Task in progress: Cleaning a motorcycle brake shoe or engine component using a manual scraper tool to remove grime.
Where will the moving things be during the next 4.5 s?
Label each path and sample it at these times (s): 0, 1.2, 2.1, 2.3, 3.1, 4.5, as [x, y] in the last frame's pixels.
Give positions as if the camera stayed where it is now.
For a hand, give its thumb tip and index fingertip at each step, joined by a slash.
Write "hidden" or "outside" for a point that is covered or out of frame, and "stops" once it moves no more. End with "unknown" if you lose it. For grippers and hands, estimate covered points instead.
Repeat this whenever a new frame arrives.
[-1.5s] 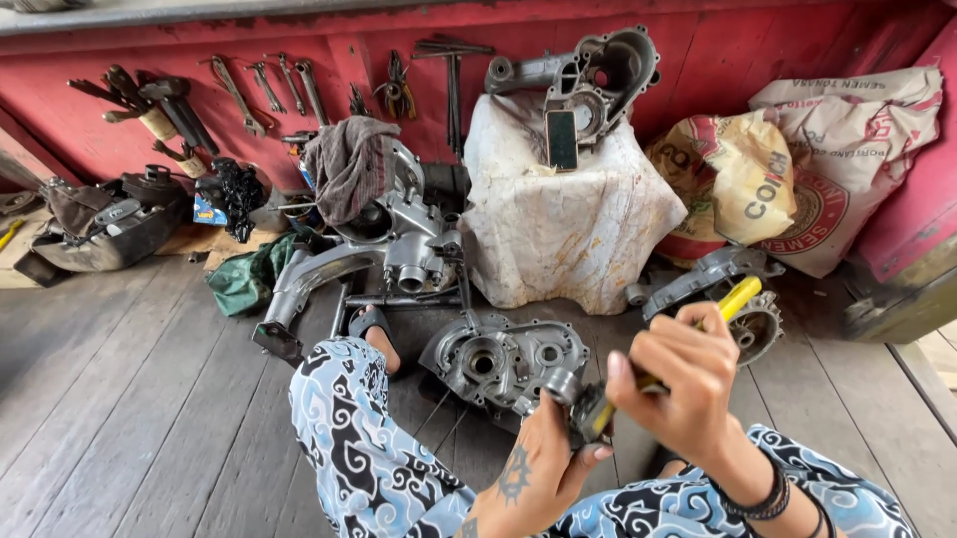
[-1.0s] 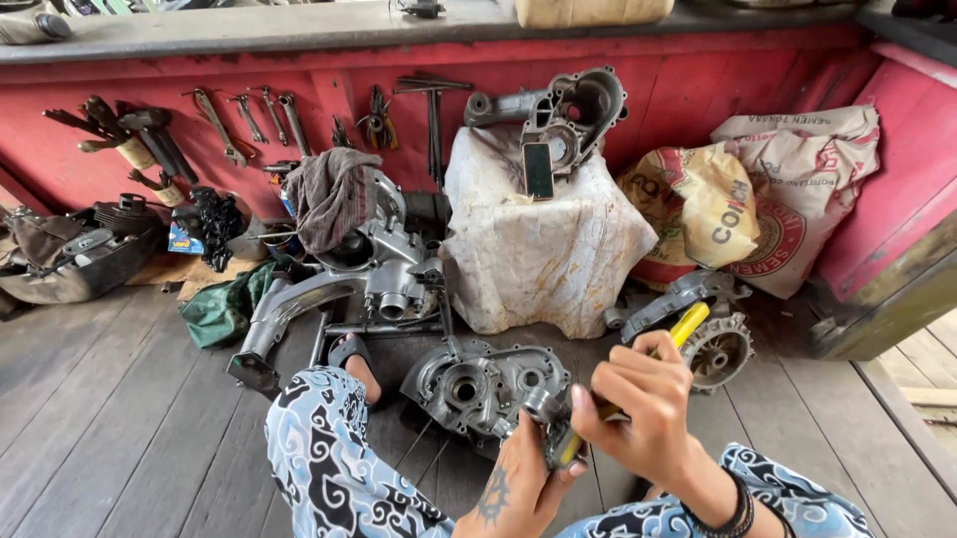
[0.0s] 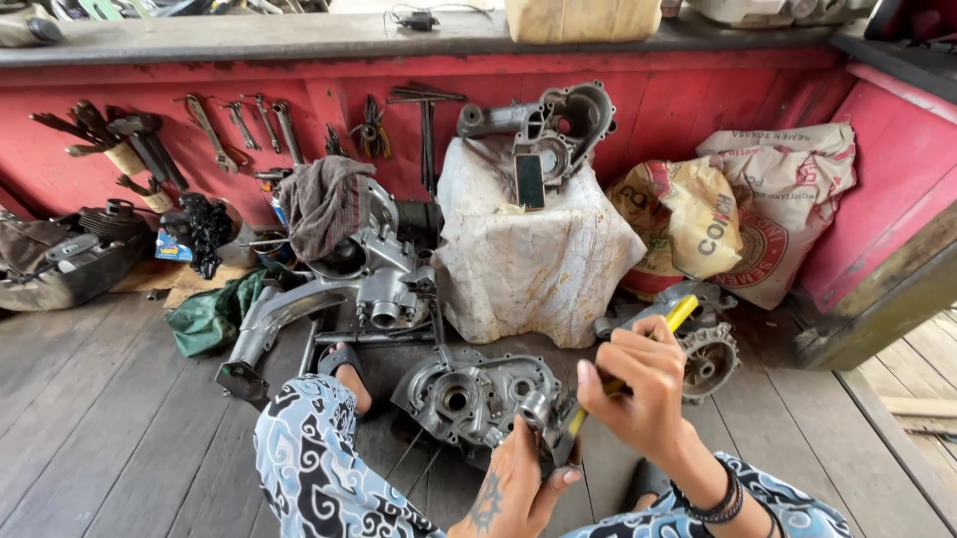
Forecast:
curved metal brake shoe: [547, 433] [552, 452] [549, 457] [545, 454] [536, 444] [532, 426]
left hand: [580, 470]/[557, 427] [564, 475]/[544, 435] [564, 489]/[548, 453] [570, 487]/[542, 457] [564, 469]/[538, 447] [549, 445]/[538, 415]
right hand: [585, 363]/[608, 388] [583, 355]/[608, 376] [580, 364]/[602, 386] [574, 374]/[593, 398] [563, 385]/[588, 406] [564, 365]/[584, 390]

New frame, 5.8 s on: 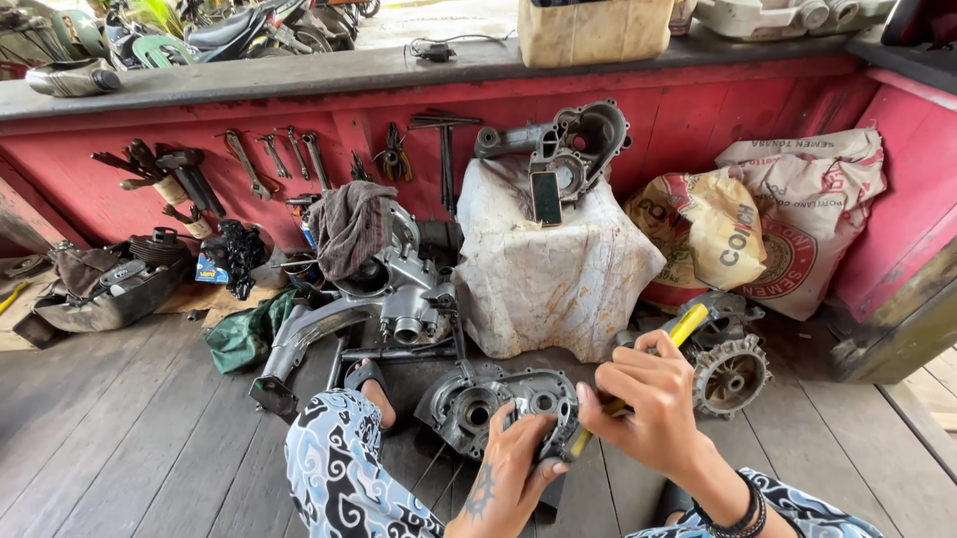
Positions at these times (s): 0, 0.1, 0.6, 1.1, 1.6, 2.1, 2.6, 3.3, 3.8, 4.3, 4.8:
yellow-handled wire brush: [634, 383] [645, 365] [625, 386] [642, 358] [623, 378] [659, 344] [653, 359] [685, 377] [672, 372] [649, 384] [645, 387]
curved metal brake shoe: [552, 441] [557, 445] [548, 438] [556, 441] [548, 438] [554, 435] [525, 483] [547, 500] [535, 494] [540, 479] [543, 487]
left hand: [572, 462]/[562, 426] [572, 462]/[560, 423] [566, 460]/[558, 423] [569, 467]/[553, 427] [568, 459]/[553, 422] [559, 450]/[555, 416] [512, 406]/[530, 415] [541, 423]/[566, 455] [526, 417]/[555, 447] [520, 417]/[540, 402] [523, 418]/[558, 423]
right hand: [584, 381]/[611, 404] [597, 361]/[618, 388] [575, 386]/[599, 410] [596, 350]/[621, 371] [578, 377]/[599, 404] [610, 335]/[632, 360] [599, 373]/[632, 380] [622, 375]/[640, 417] [609, 373]/[630, 413] [584, 387]/[602, 424] [580, 386]/[603, 424]

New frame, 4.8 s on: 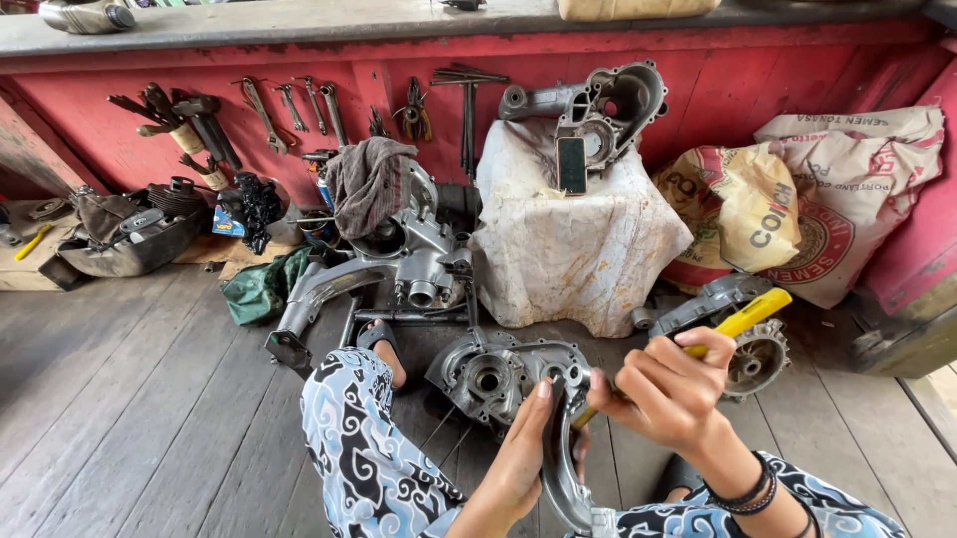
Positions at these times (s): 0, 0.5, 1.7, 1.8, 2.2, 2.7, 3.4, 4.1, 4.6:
yellow-handled wire brush: [676, 360] [712, 340] [702, 343] [708, 342] [688, 333] [647, 370] [666, 360] [681, 349] [672, 353]
curved metal brake shoe: [556, 453] [556, 464] [553, 465] [562, 473] [556, 458] [540, 442] [543, 423] [547, 418] [539, 418]
left hand: [540, 385]/[575, 392] [545, 395]/[580, 403] [542, 394]/[575, 412] [556, 404]/[588, 431] [554, 413]/[575, 408] [578, 440]/[566, 414] [579, 437]/[569, 386] stops
right hand: [606, 356]/[627, 395] [644, 324]/[667, 372] [640, 336]/[656, 380] [641, 325]/[663, 370] [660, 334]/[663, 358] [610, 390]/[630, 385] [589, 415]/[631, 394] [603, 387]/[646, 369] [583, 417]/[629, 393]

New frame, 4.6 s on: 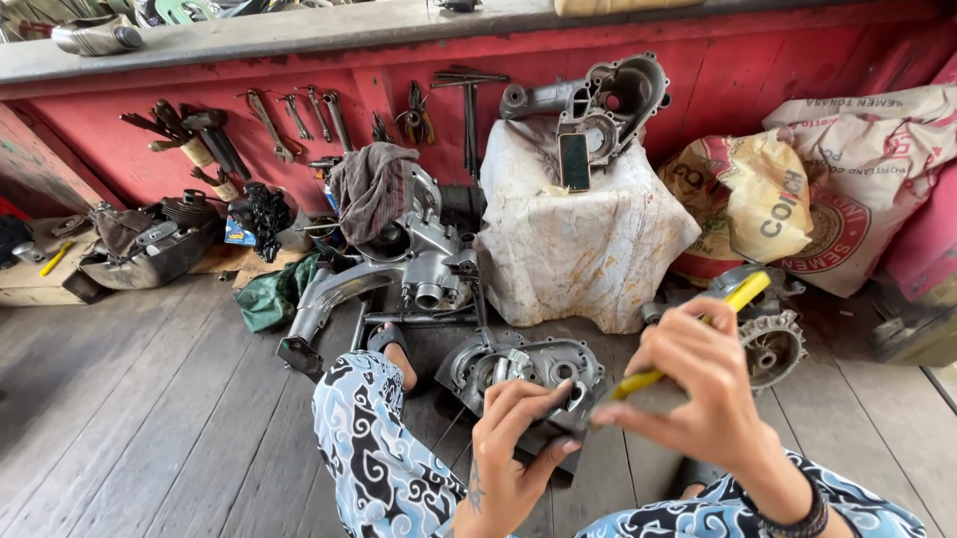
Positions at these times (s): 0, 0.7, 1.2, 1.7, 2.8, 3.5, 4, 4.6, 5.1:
yellow-handled wire brush: [676, 351] [701, 344] [697, 345] [681, 355] [668, 342] [653, 366] [669, 364] [691, 372] [693, 369]
curved metal brake shoe: [544, 418] [547, 415] [552, 421] [546, 412] [554, 435] [548, 465] [548, 478] stops
left hand: [584, 443]/[570, 392] [581, 439]/[568, 389] [585, 445]/[573, 392] [579, 432]/[565, 382] [583, 461]/[580, 400] [548, 416]/[577, 424] [554, 412]/[580, 446] [555, 407]/[578, 448] [554, 411]/[572, 449]
right hand: [587, 417]/[633, 392] [596, 379]/[651, 371] [599, 380]/[653, 366] [578, 416]/[627, 390] [631, 364]/[653, 361] [595, 432]/[630, 394] [601, 446]/[637, 398] [597, 444]/[630, 420] [597, 442]/[635, 415]

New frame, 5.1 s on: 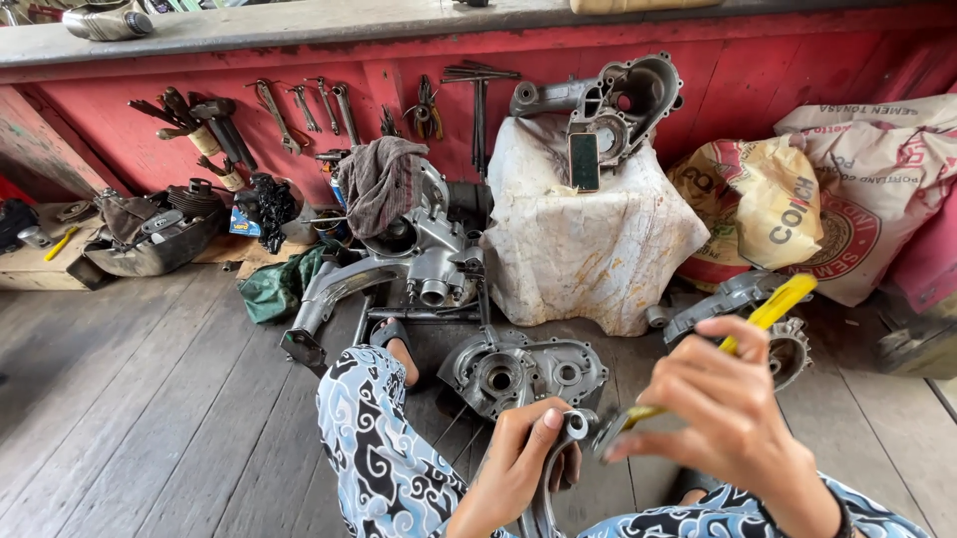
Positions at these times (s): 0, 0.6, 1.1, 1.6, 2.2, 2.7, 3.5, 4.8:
yellow-handled wire brush: [700, 369] [682, 383] [671, 398] [674, 402] [685, 377] [685, 372] [706, 366] [644, 391]
curved metal brake shoe: [546, 474] [544, 471] [540, 472] [544, 482] [546, 487] [545, 485] [561, 466] [550, 451]
left hand: [557, 408]/[575, 447] [555, 406]/[571, 439] [575, 436]/[584, 455] [577, 444]/[588, 464] [575, 433]/[589, 463] [573, 431]/[589, 457] [556, 405]/[589, 433] [594, 453]/[571, 435]
right hand: [601, 440]/[640, 414] [585, 457]/[635, 436] [600, 495]/[647, 456] [610, 507]/[653, 458] [621, 467]/[665, 420] [614, 459]/[660, 417] [592, 427]/[638, 413] [599, 448]/[634, 411]

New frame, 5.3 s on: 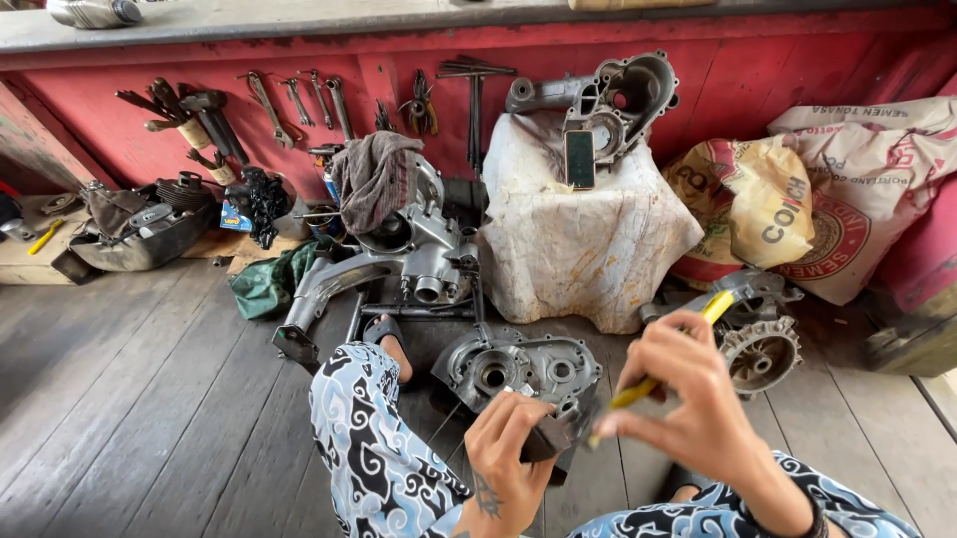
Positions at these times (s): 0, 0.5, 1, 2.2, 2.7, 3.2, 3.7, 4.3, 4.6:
yellow-handled wire brush: [658, 371] [672, 362] [690, 350] [680, 367] [682, 355] [688, 348] [681, 361] [685, 351] [699, 342]
curved metal brake shoe: [543, 432] [542, 428] [546, 416] [550, 423] [554, 423] [548, 411] [550, 416] stops
left hand: [571, 433]/[557, 413] [578, 424]/[555, 416] [585, 433]/[566, 395] [594, 448]/[572, 413] [598, 450]/[578, 413] [587, 440]/[568, 397] [590, 444]/[573, 401] [592, 447]/[569, 404] [597, 454]/[572, 406]
right hand: [586, 440]/[629, 404] [593, 419]/[641, 390] [602, 402]/[649, 380] [609, 440]/[650, 398] [615, 409]/[653, 379] [602, 400]/[648, 378] [595, 423]/[644, 392] [606, 416]/[645, 384] [619, 390]/[664, 367]

